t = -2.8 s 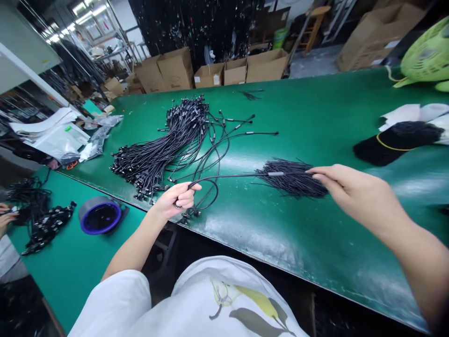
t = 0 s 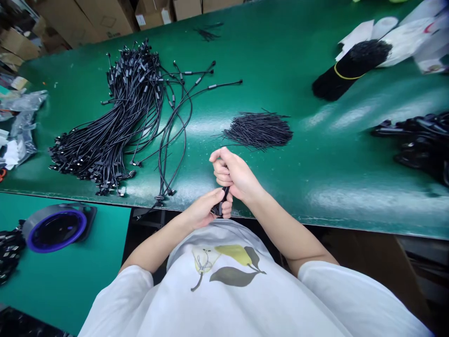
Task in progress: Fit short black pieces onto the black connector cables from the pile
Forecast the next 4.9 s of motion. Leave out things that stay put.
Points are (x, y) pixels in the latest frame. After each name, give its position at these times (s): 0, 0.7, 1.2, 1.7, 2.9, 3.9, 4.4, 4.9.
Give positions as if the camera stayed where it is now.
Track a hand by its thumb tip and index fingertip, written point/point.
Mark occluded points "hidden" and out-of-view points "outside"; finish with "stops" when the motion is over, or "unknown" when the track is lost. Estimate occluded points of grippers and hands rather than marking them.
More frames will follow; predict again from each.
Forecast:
black connector cable: (223, 198) (235, 206) (231, 190) (212, 182) (227, 169) (203, 203) (209, 157) (204, 165)
left hand: (229, 189)/(230, 200) (235, 204)/(237, 213) (233, 188)/(232, 197) (216, 185)/(215, 193) (227, 178)/(231, 165) (216, 193)/(218, 192) (216, 173)/(219, 156) (207, 192)/(217, 193)
right hand: (223, 144)/(213, 160) (237, 146)/(226, 177) (240, 138)/(234, 154) (261, 151)/(254, 151) (232, 184)/(229, 190) (218, 196)/(219, 196) unknown

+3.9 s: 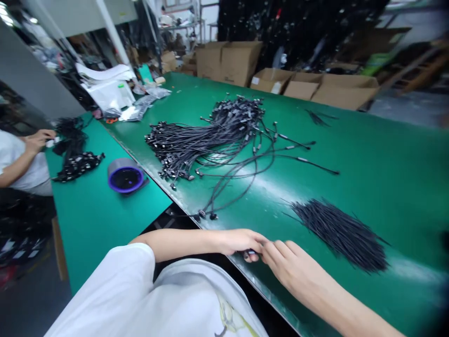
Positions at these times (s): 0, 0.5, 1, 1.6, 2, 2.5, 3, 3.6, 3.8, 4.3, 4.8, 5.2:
black connector cable: (250, 252) (273, 217) (271, 222) (276, 226) (282, 237) (293, 233) (323, 251) (332, 269) (325, 263) (440, 312) hidden hidden
left hand: (272, 255)/(274, 256) (277, 234)/(289, 222) (261, 246)/(270, 255) (264, 223)/(268, 251) (274, 244)/(276, 237) (280, 232)/(272, 234) (293, 244)/(290, 250) (299, 247)/(293, 268) (291, 240)/(283, 266) (259, 231)/(259, 221) (215, 200)/(216, 197) (210, 189)/(216, 187)

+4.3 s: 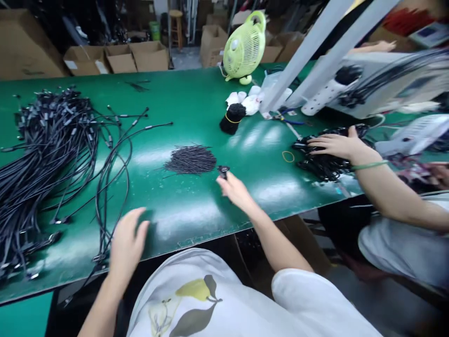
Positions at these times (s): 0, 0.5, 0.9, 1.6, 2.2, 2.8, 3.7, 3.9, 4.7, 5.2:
black connector cable: (224, 174) hidden hidden (274, 163) stops
black connector cable: hidden (100, 187) (97, 195) (113, 212) (14, 225) outside (111, 234) (66, 220) (80, 199) (128, 207)
left hand: (147, 222)/(145, 211) (98, 236)/(102, 228) (79, 234)/(89, 222) (102, 272)/(105, 261) outside unknown
right hand: (218, 178)/(220, 180) (236, 165)/(229, 165) (122, 196)/(115, 196) (94, 217)/(98, 213) outside/(19, 213) (71, 150)/(83, 148) (120, 225)/(131, 219) (151, 183)/(155, 185) (165, 217)/(171, 218) (138, 197)/(140, 199)

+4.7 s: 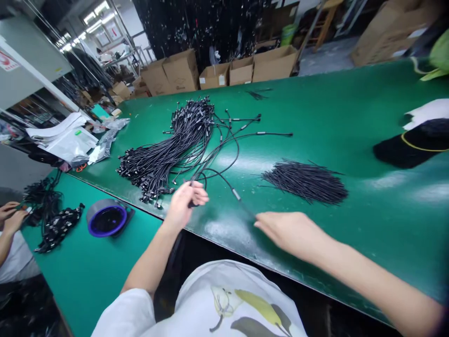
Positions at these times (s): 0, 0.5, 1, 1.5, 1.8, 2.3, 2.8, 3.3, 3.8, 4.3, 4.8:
black connector cable: (207, 174) (238, 195) (237, 212) (254, 230) (255, 231) (264, 240) (231, 201) (229, 199) (260, 234) (269, 239) (263, 258)
left hand: (195, 189)/(202, 191) (231, 200)/(238, 210) (248, 223)/(245, 226) (256, 233)/(261, 244) (253, 226)/(261, 248) (269, 236)/(272, 247) (236, 198)/(234, 203) (234, 199)/(232, 198) (259, 224)/(266, 235) (271, 236)/(267, 247) (272, 253)/(260, 263)
right hand: (261, 222)/(264, 227) (250, 191)/(247, 194) (241, 202)/(235, 208) (246, 197)/(242, 203) (252, 195)/(252, 201) (255, 192)/(254, 204) (237, 214)/(236, 203) (241, 210)/(239, 208) (269, 194)/(257, 194) (276, 204)/(268, 207) (271, 257)/(272, 260)

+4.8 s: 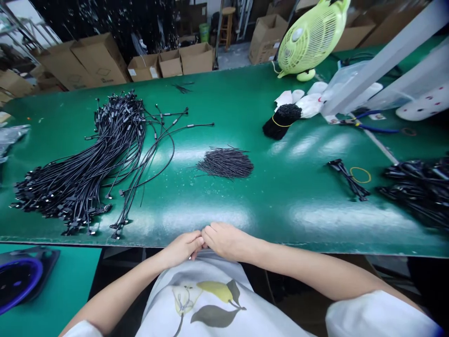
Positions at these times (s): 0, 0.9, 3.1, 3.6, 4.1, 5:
black connector cable: (202, 243) (183, 205) hidden hidden (148, 233) (220, 226)
left hand: (206, 237)/(201, 249) (184, 205)/(186, 214) unknown
right hand: (208, 239)/(210, 240) (229, 154)/(229, 156) unknown

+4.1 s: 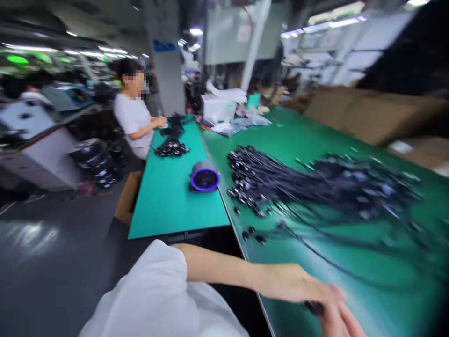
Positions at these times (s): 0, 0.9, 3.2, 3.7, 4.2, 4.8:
black connector cable: (314, 307) outside hidden hidden hidden hidden
black connector cable: hidden hidden hidden (335, 220) (371, 272) (356, 213)
left hand: (346, 296)/(349, 328) outside unknown
right hand: (316, 295)/(305, 289) outside unknown

